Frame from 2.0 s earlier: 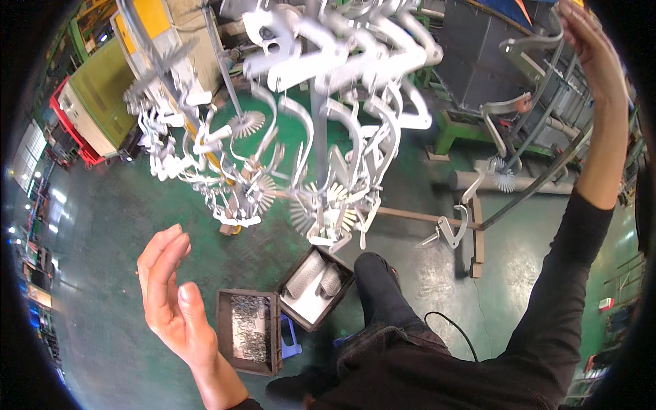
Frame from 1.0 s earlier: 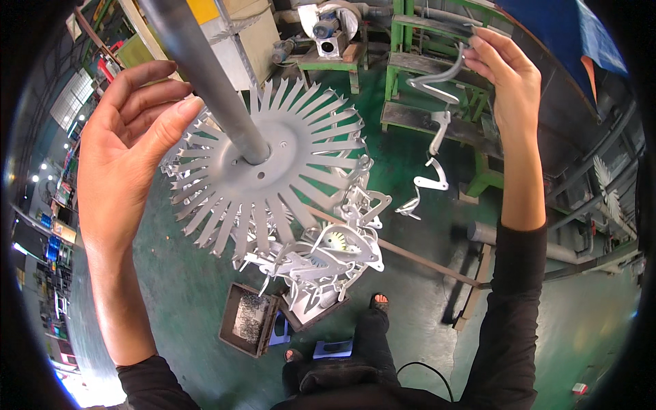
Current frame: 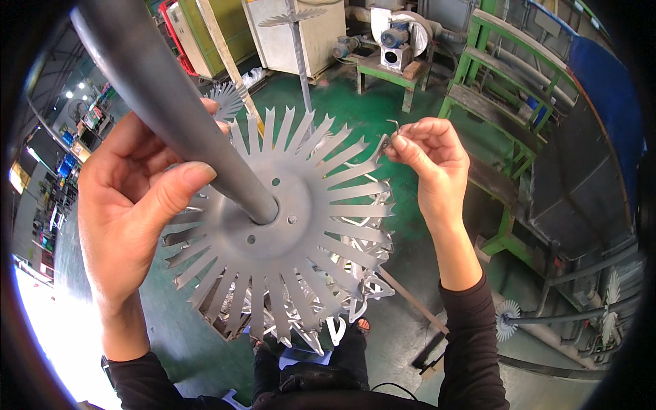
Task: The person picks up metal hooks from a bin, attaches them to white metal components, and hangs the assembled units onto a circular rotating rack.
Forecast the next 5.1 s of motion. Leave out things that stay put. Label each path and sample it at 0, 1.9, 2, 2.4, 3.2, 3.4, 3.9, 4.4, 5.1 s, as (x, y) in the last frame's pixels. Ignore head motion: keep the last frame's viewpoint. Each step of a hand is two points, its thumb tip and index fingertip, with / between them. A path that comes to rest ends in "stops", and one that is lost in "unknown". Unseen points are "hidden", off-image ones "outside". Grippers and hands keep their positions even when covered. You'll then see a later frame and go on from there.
stack of curved white metal brackets: hidden hidden hidden (301, 304) (309, 301) (296, 300) (248, 344) (239, 345) (195, 335)
right hand: (401, 142)/(412, 130) (435, 328)/(435, 329) (394, 357)/(396, 357) (311, 314)/(310, 312) (314, 304)/(314, 300) (299, 303)/(300, 300) (261, 345)/(262, 342) (255, 347)/(253, 338) (236, 295)/(232, 293)

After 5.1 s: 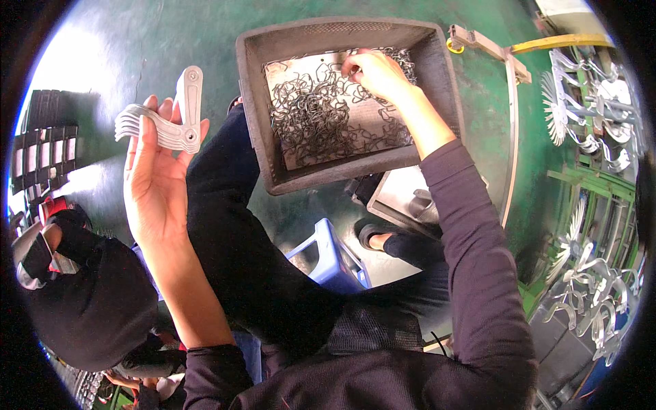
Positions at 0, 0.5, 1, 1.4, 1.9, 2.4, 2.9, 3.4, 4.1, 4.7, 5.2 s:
stack of curved white metal brackets: (169, 125) (184, 117) (172, 122) (162, 125) (173, 123) (198, 141) (337, 241) (357, 287) (327, 264) (355, 283) (347, 268)
small metal wire hook: hidden hidden hidden hidden hidden (377, 94) (411, 158) (393, 247) (411, 300) (389, 262) hidden
left hand: (139, 127)/(152, 101) (146, 116)/(161, 86) (134, 121)/(154, 89) (127, 122)/(144, 95) (132, 123)/(154, 91) (156, 139)/(174, 104) (322, 234)/(327, 215) (355, 286)/(356, 271) (320, 250)/(326, 229) (351, 280)/(348, 256) (355, 275)/(352, 262)
right hand: (349, 85)/(341, 72) (385, 70)/(375, 57) (365, 74)/(358, 69) (364, 93)/(353, 94) (376, 109)/(370, 106) (374, 98)/(373, 96) (429, 152)/(426, 127) (406, 252)/(413, 229) (414, 307)/(438, 309) (393, 264)/(411, 267) (400, 245)/(416, 242)

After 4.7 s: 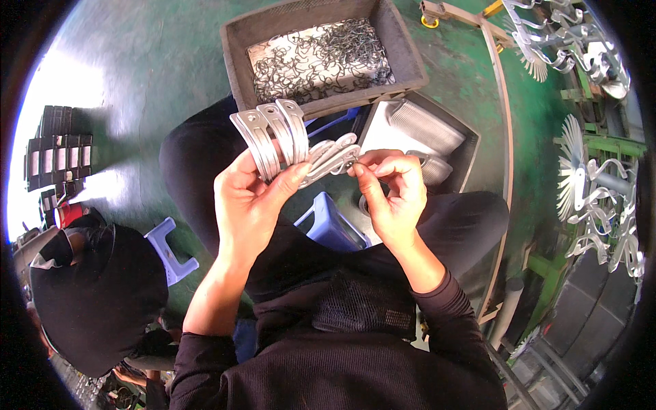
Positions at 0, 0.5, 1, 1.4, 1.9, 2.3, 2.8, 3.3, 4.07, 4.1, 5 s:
stack of curved white metal brackets: (289, 146) (291, 161) (303, 168) (309, 168) (312, 169) (308, 168) (289, 153) (306, 177) (312, 150) (313, 152) (312, 160)
small metal wire hook: hidden hidden hidden hidden hidden hidden (337, 78) (365, 135) (370, 173) (369, 177) hidden
left hand: (302, 171)/(296, 146) (315, 181)/(310, 165) (312, 181)/(305, 167) (312, 183)/(305, 160) (302, 193)/(308, 158) (303, 190)/(304, 160) (309, 179)/(303, 161) (325, 204)/(323, 186) (324, 192)/(330, 173) (324, 192)/(330, 172) (306, 181)/(302, 165)
right hand: (357, 172)/(375, 171) (366, 159)/(381, 151) (345, 73)/(338, 75) (335, 52)/(324, 57) (329, 56)/(325, 55) (314, 70)/(317, 71) (342, 74)/(347, 64) (378, 144)/(397, 130) (376, 180)/(396, 179) (375, 180)/(394, 176) (308, 61)/(296, 62)

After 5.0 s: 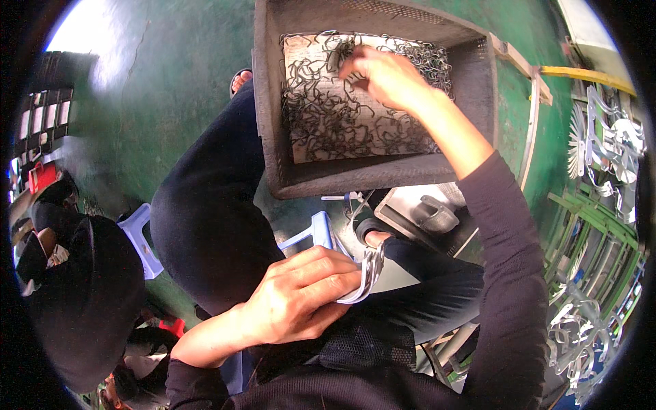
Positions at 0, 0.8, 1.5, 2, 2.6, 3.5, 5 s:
stack of curved white metal brackets: (364, 275) (365, 272) (361, 294) (370, 296) (367, 296) (368, 291) (375, 288)
small metal wire hook: hidden hidden (440, 272) (401, 117) hidden hidden hidden
left hand: (351, 295)/(354, 287) (350, 294)/(357, 280) (354, 317)/(355, 305) (352, 313)/(353, 311) (341, 309)/(364, 293) (339, 304)/(357, 292) (345, 302)/(368, 282)
right hand: (360, 79)/(344, 74) (366, 86)/(358, 81) (455, 279)/(443, 261) (403, 119)/(405, 113) (367, 92)/(361, 86) (389, 108)/(371, 104) (363, 78)/(344, 66)

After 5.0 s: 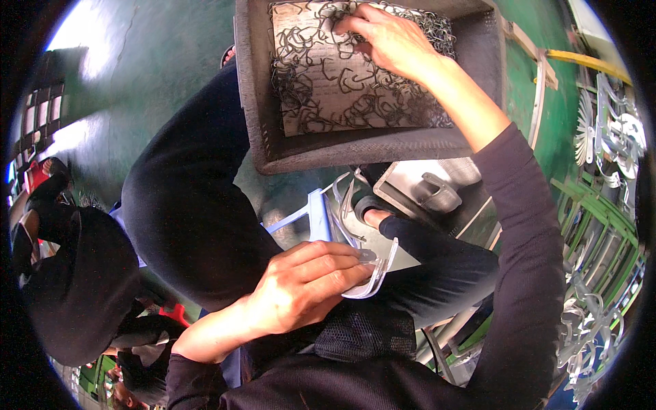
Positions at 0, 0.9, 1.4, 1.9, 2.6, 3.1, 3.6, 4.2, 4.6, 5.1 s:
stack of curved white metal brackets: (373, 273) (376, 275) (378, 277) (378, 278) (378, 278) (377, 276) (377, 276) (381, 278) (380, 278) (338, 261)
right hand: (360, 46)/(340, 34) (366, 50)/(336, 49) (368, 50)/(344, 50) (355, 58)/(332, 53) (371, 25)/(352, 15) (351, 23)/(331, 16) (320, 23)/(319, 19) (380, 48)/(357, 30) (313, 102)/(303, 100) (428, 212)/(441, 195)

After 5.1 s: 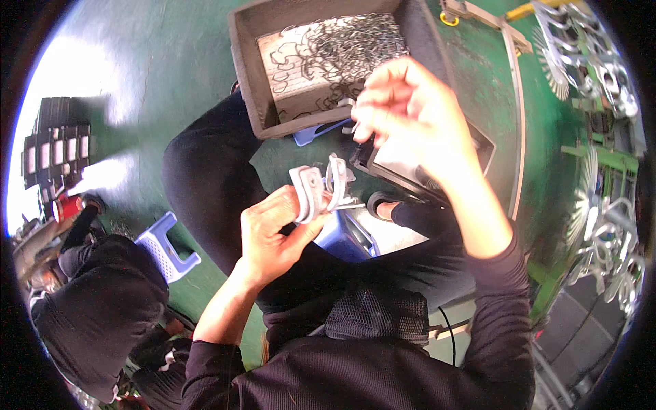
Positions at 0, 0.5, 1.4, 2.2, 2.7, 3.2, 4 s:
stack of curved white metal brackets: (320, 190) (339, 215) (295, 196) (341, 210) (352, 203) (352, 199) (350, 198)
small metal wire hook: (348, 115) (366, 179) (372, 210) hidden hidden hidden hidden
left hand: (326, 219)/(320, 207) (339, 233)/(337, 220) (314, 233)/(317, 205) (322, 227)/(323, 217) (324, 215)/(340, 206) (323, 210)/(336, 195) (319, 208)/(335, 197)
right hand: (360, 112)/(367, 100) (381, 184)/(398, 170) (379, 218)/(403, 219) (368, 91)/(361, 85) (332, 73)/(321, 82) (353, 74)/(342, 78) (350, 103)/(351, 98)

